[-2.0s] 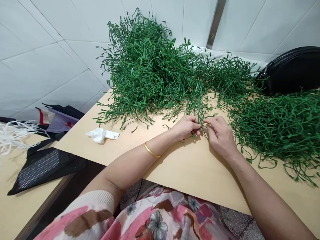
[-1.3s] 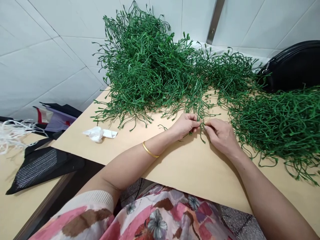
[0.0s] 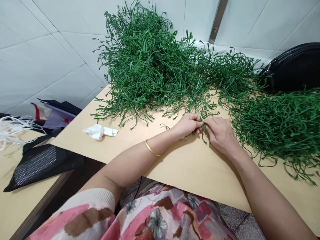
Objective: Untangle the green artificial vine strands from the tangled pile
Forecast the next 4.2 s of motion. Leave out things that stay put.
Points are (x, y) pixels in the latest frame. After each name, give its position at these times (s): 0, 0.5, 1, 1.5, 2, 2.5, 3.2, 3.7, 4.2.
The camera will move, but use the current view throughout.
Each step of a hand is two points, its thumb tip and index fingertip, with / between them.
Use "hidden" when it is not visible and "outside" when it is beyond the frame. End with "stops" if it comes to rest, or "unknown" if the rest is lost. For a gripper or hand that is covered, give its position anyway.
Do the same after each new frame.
small tangle of green vine strands: (202, 122) (202, 116) (203, 112) (202, 119) (203, 118) (203, 120) (205, 122) (207, 127) (203, 121)
bundle of green vine strands: hidden (215, 141) (215, 128) (207, 131) (209, 130) (209, 134) (208, 136) (217, 137) (212, 135)
left hand: (203, 124)/(199, 124) (202, 122)/(199, 123) (210, 117)/(201, 122) (204, 125)/(201, 124) (206, 125)/(204, 123) (205, 128)/(201, 128) (206, 131)/(202, 131) (205, 133)/(205, 133) (208, 129)/(203, 130)
right hand: (207, 127)/(203, 127) (215, 136)/(216, 145) (214, 127)/(214, 132) (207, 130)/(202, 122) (211, 124)/(204, 122) (205, 125)/(207, 129) (206, 127)/(211, 133) (214, 130)/(217, 138) (206, 123)/(210, 131)

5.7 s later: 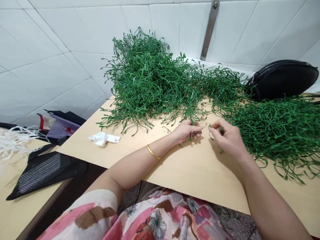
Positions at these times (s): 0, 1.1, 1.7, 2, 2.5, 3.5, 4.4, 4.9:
small tangle of green vine strands: (196, 124) (199, 125) (199, 123) (202, 126) (197, 123) (196, 123) (197, 127) (196, 126)
bundle of green vine strands: (213, 133) (213, 134) (213, 131) (215, 131) (210, 131) (209, 130) (205, 132) (216, 130)
left hand: (205, 129)/(201, 128) (200, 128)/(202, 125) (201, 127)/(200, 125) (205, 133)/(200, 132) (202, 126)/(197, 127) (200, 129)/(197, 126) (199, 129)/(199, 124) (197, 127)/(195, 124)
right hand: (211, 130)/(213, 132) (207, 130)/(206, 133) (210, 127)/(209, 131) (210, 126)/(209, 129) (205, 127)/(202, 128) (206, 127)/(201, 127) (205, 130)/(198, 125) (212, 127)/(208, 123)

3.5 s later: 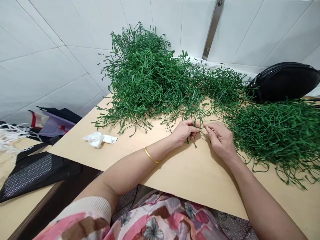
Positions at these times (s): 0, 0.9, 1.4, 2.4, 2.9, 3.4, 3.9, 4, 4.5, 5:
small tangle of green vine strands: (197, 125) (198, 129) (197, 127) (198, 126) (198, 128) (201, 130) (197, 125) (197, 124) (197, 126) (198, 128)
bundle of green vine strands: (211, 132) (207, 134) (218, 132) (219, 133) (208, 138) (208, 136) (219, 133) (217, 132) (208, 134) (209, 134)
right hand: (208, 130)/(203, 129) (206, 132)/(199, 127) (214, 130)/(210, 125) (214, 127)/(208, 129) (204, 134)/(198, 128) (205, 134)/(203, 133) (220, 126)/(215, 122) (217, 128)/(213, 123) (202, 131)/(198, 129) (203, 130)/(201, 135)

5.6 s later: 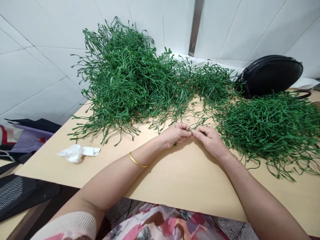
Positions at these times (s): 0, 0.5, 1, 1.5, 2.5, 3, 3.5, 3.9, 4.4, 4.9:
bundle of green vine strands: (202, 134) (222, 138) (200, 133) (201, 136) hidden hidden hidden hidden hidden hidden
left hand: (193, 135)/(190, 134) (192, 132)/(189, 130) (192, 132)/(187, 129) (192, 135)/(192, 133) (191, 131)/(193, 130) (189, 128)/(191, 128) (187, 132)/(189, 127) (194, 130)/(189, 130) (196, 132)/(191, 133) (192, 131)/(188, 132)
right hand: (193, 131)/(198, 140) (232, 124)/(229, 136) (194, 135)/(187, 126) (196, 133)/(192, 132) (268, 102)/(296, 87) unknown

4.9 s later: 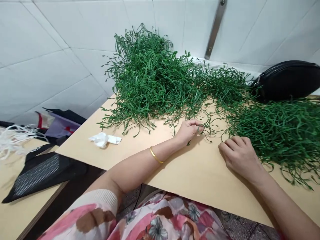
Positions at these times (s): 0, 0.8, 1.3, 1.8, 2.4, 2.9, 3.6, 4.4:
small tangle of green vine strands: (203, 128) (209, 133) (209, 131) (206, 129) (199, 125) (197, 126) (198, 127) (203, 124)
bundle of green vine strands: (223, 138) (224, 140) (225, 139) (225, 135) (222, 132) (207, 133) (208, 133) (212, 130)
left hand: (207, 128)/(202, 128) (206, 134)/(206, 133) (208, 129)/(207, 128) (206, 125)/(200, 125) (200, 124)/(196, 122) (202, 123)/(197, 122) (204, 124)/(199, 124) (210, 125)/(199, 126)
right hand: (224, 149)/(222, 150) (214, 124)/(215, 128) (214, 124)/(210, 120) (215, 125)/(213, 123) (216, 128)/(212, 125) (205, 133)/(201, 129) (201, 131)/(199, 130) (206, 126)/(206, 132)

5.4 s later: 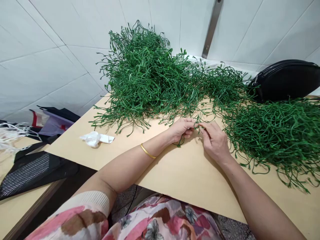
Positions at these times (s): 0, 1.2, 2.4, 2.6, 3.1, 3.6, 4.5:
bundle of green vine strands: (205, 131) (201, 143) (211, 130) (210, 128) (211, 130) stops
left hand: (201, 128)/(194, 127) (199, 122)/(194, 124) (205, 127)/(196, 125) (203, 128)/(196, 125) (202, 127)/(194, 124) (201, 128)/(196, 124) (202, 130)/(201, 127)
right hand: (202, 130)/(197, 125) (197, 140)/(199, 146) (205, 130)/(203, 130) (206, 128)/(202, 123) (206, 128)/(201, 126) (203, 129)/(201, 128) (202, 130)/(204, 134)

